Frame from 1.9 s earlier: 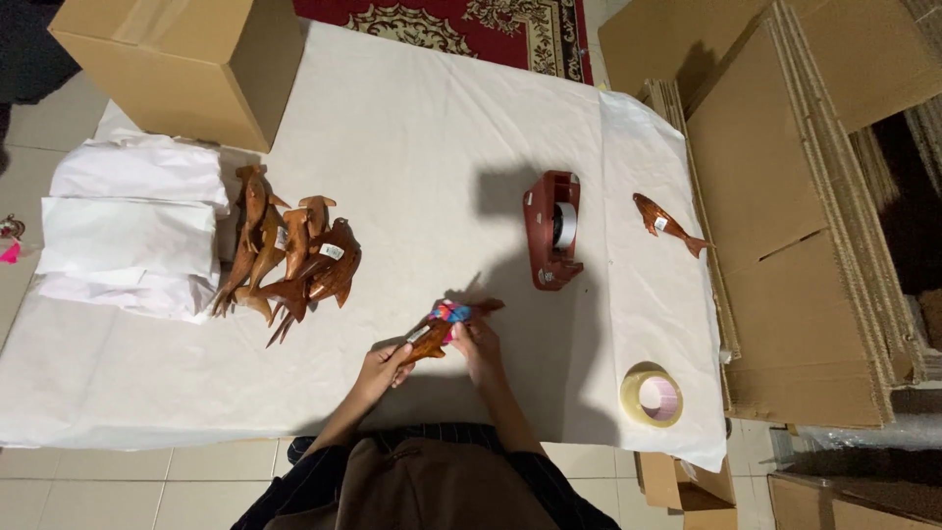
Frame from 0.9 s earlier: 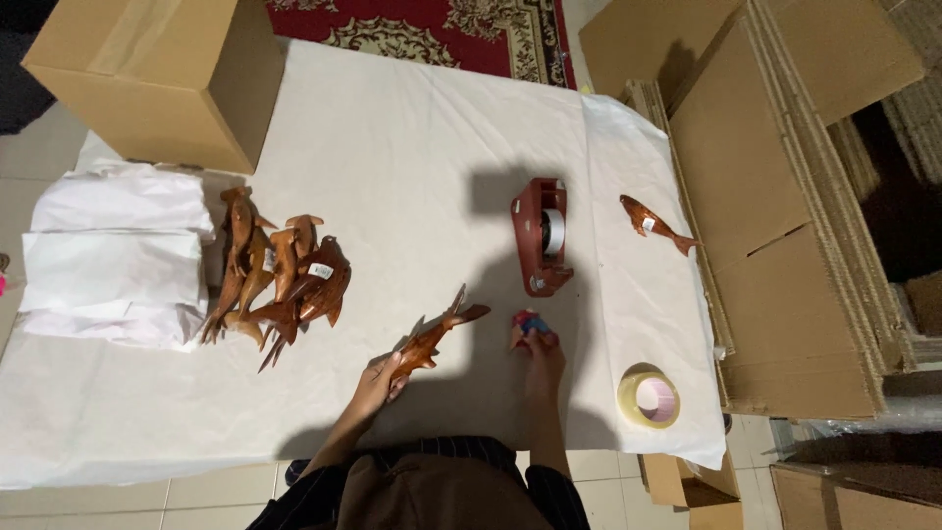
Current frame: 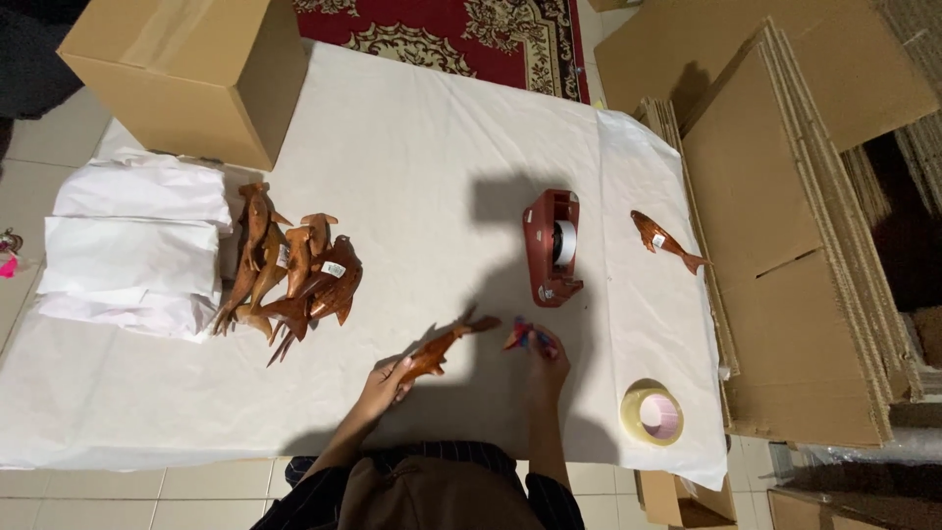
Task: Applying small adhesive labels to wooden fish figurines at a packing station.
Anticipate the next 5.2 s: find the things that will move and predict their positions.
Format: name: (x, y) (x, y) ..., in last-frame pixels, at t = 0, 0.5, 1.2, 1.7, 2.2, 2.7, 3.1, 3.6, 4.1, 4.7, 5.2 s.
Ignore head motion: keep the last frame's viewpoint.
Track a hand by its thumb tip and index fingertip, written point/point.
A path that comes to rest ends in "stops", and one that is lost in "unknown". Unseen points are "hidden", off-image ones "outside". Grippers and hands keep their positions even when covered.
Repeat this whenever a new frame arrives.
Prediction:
carved wooden fish figurine: (437, 349) (442, 361) (455, 359) (456, 361) (446, 358) (443, 361) (445, 361) (453, 371) (455, 373) (443, 369) (442, 367)
small pink and blue cloth: (527, 337) (445, 345) (514, 326) (513, 329) (517, 329) (466, 334) (473, 327) (506, 319) (474, 346) (505, 347) (508, 349)
left hand: (409, 359)/(414, 376) (435, 366)/(419, 388) (439, 367)/(424, 396) (444, 372)/(431, 387) (438, 385)/(429, 374) (427, 387)/(423, 362) (429, 388)/(427, 360) (431, 392)/(435, 365) (426, 391)/(446, 381) (415, 389)/(424, 369) (413, 393)/(411, 366)
right hand: (530, 331)/(537, 327) (451, 362)/(440, 338) (527, 342)/(525, 319) (493, 363)/(511, 337) (502, 367)/(507, 342) (471, 370)/(463, 352) (476, 359)/(470, 341) (508, 342)/(501, 332) (479, 369)/(473, 359) (517, 341)/(513, 337) (521, 340)/(511, 344)

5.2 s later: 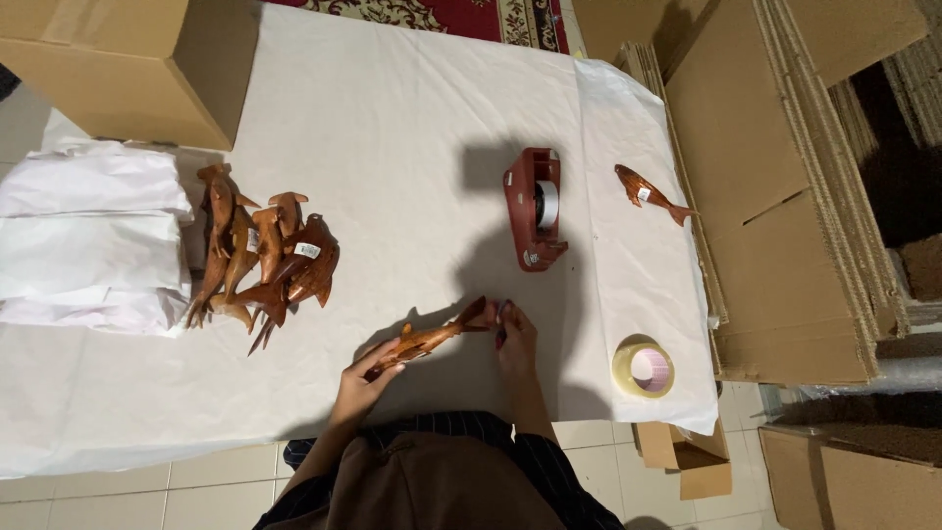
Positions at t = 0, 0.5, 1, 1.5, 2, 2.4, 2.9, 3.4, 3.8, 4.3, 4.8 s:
carved wooden fish figurine: (428, 339) (427, 346) (412, 338) (419, 341) (427, 334) (403, 316) (428, 320) (426, 327) (426, 328) (421, 341) (396, 304)
small pink and blue cloth: (496, 315) (481, 313) (469, 313) (456, 336) (472, 330) (519, 303) (502, 297) (483, 328) (478, 330) (474, 331) (487, 299)
left hand: (401, 367)/(396, 340) (398, 370)/(399, 343) (376, 344)/(389, 353) (385, 338)/(388, 358) (391, 334)/(400, 355) (369, 323)/(381, 342) (406, 347)/(402, 317) (408, 352)/(405, 324) (400, 352)/(402, 324) (405, 372)/(397, 321) (381, 329)/(358, 297)
right hand: (508, 305)/(499, 310) (498, 298)/(490, 309) (477, 322)/(479, 306) (456, 333)/(454, 317) (468, 326)/(472, 322) (511, 295)/(519, 287) (508, 288)/(502, 292) (486, 313)/(496, 326) (479, 311)/(477, 308) (461, 323)/(472, 316) (506, 284)/(492, 291)

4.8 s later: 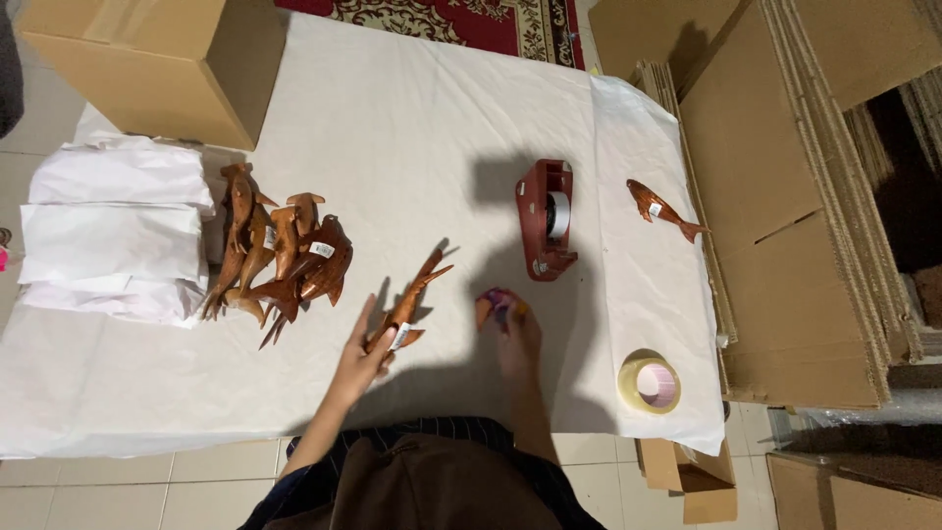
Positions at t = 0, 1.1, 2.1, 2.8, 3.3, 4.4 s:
carved wooden fish figurine: (406, 306) (411, 339) (436, 337) (433, 334) (438, 331) (409, 308)
small pink and blue cloth: (496, 306) (527, 308) (451, 313) (437, 320) (466, 301) (461, 342)
left hand: (391, 331)/(370, 299) (402, 341)/(403, 334) (409, 323)/(427, 354) (415, 339)/(423, 328) (430, 360)/(427, 323) (400, 334)/(394, 311)
right hand: (515, 291)/(501, 299) (534, 308)/(536, 296) (457, 318)/(448, 312) (436, 332)/(434, 326) (471, 310)/(463, 312) (471, 348)/(457, 330)

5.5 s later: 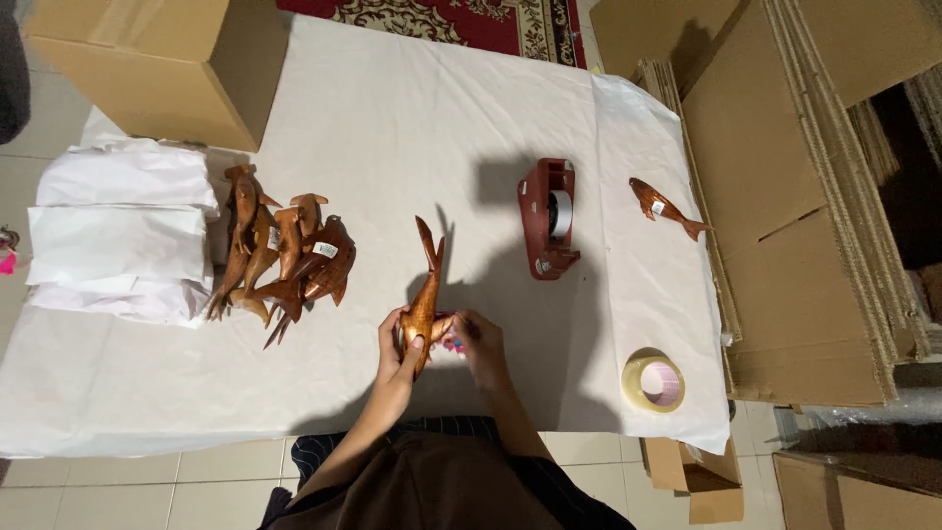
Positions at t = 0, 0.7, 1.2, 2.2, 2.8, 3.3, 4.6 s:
carved wooden fish figurine: (424, 306) (430, 309) (433, 309) (406, 315) (376, 297) (415, 318) (394, 303)
small pink and blue cloth: (455, 340) (446, 353) (455, 336) (469, 313) (418, 363) (437, 355) (425, 356)
left hand: (414, 339)/(403, 309) (428, 342)/(423, 314) (423, 342)/(420, 312) (416, 336)/(404, 308) (369, 309)/(375, 288) (413, 335)/(419, 318) (398, 319)/(396, 307)
right hand: (452, 321)/(445, 326) (439, 336)/(442, 330) (458, 329)/(457, 325) (482, 315)/(477, 304) (430, 369)/(408, 360) (449, 355)/(437, 338) (438, 361)/(418, 347)

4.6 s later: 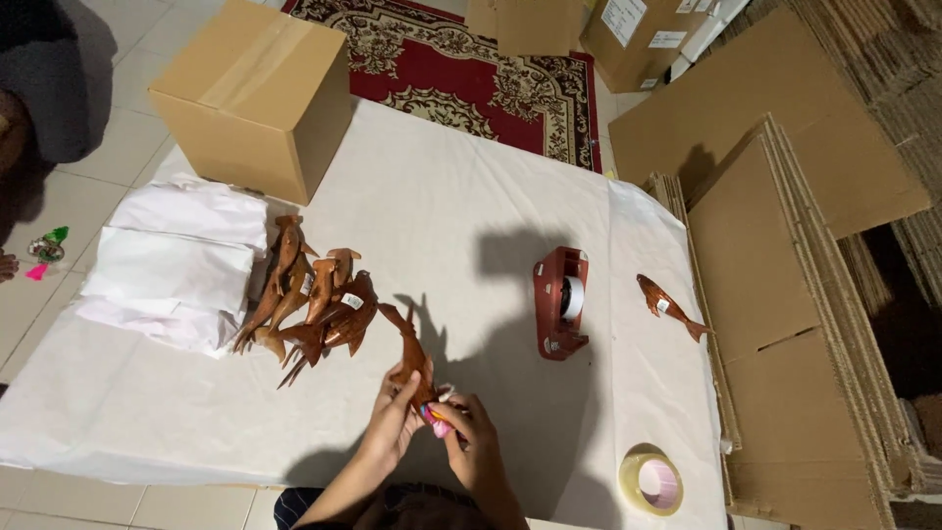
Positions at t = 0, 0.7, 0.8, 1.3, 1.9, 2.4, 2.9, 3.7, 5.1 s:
carved wooden fish figurine: (414, 359) (427, 360) (428, 353) (420, 350) (438, 356) (435, 357) (435, 358) (428, 358) (423, 362)
small pink and blue cloth: (437, 415) (461, 387) (438, 403) (426, 411) (441, 406) (473, 416) stops
left hand: (416, 375)/(414, 364) (417, 374)/(414, 342) (414, 375)/(418, 345) (404, 365)/(410, 340) (421, 374)/(427, 350) (429, 389)/(425, 353) (432, 387)/(426, 351) (414, 372)/(424, 351) (414, 392)/(413, 353)
right hand: (448, 422)/(433, 405) (468, 398)/(463, 374) (432, 413)/(443, 380) (431, 411)/(425, 395) (448, 404)/(438, 389) (474, 404)/(468, 391) (477, 405)/(473, 389) (484, 401)/(478, 386) (479, 397)/(474, 381)

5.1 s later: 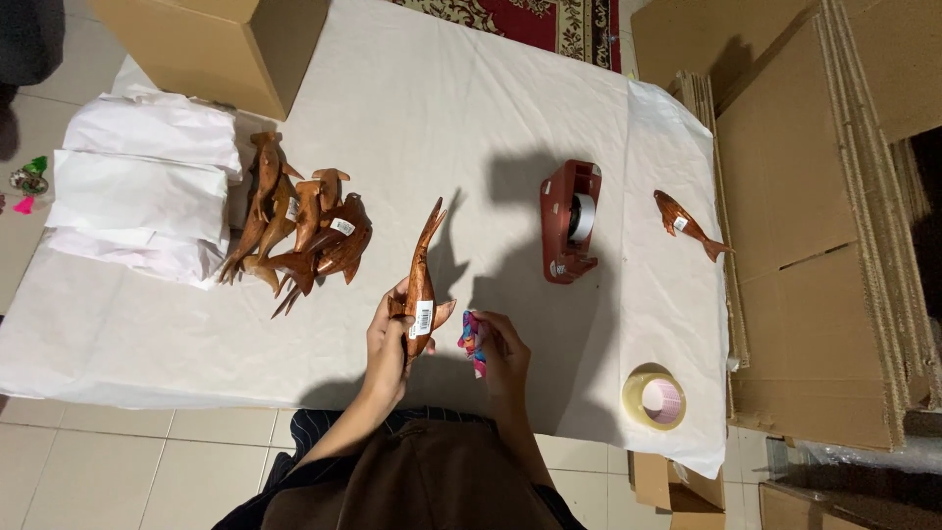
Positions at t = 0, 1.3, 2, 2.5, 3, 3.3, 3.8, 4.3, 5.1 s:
carved wooden fish figurine: (419, 293) (420, 291) (453, 308) (446, 310) (430, 298) (447, 300) (439, 308) stops
small pink and blue cloth: (473, 340) (475, 341) (466, 322) (451, 324) (459, 338) (460, 340) (461, 329) (467, 343) (459, 340)
left hand: (411, 324)/(409, 284) (414, 304)/(420, 293) (441, 324)/(449, 297) (434, 320)/(438, 300) (427, 308)/(420, 285) (447, 327)/(435, 289) (430, 319)/(431, 295) (441, 331)/(440, 295) (441, 333)/(437, 298)
right hand: (480, 328)/(474, 312) (486, 328)/(478, 314) (470, 325)/(466, 309) (460, 321)/(448, 313) (460, 327)/(467, 300) (461, 324)/(469, 315) (467, 320)/(460, 296) (467, 320)/(459, 311) (457, 331)/(460, 316)

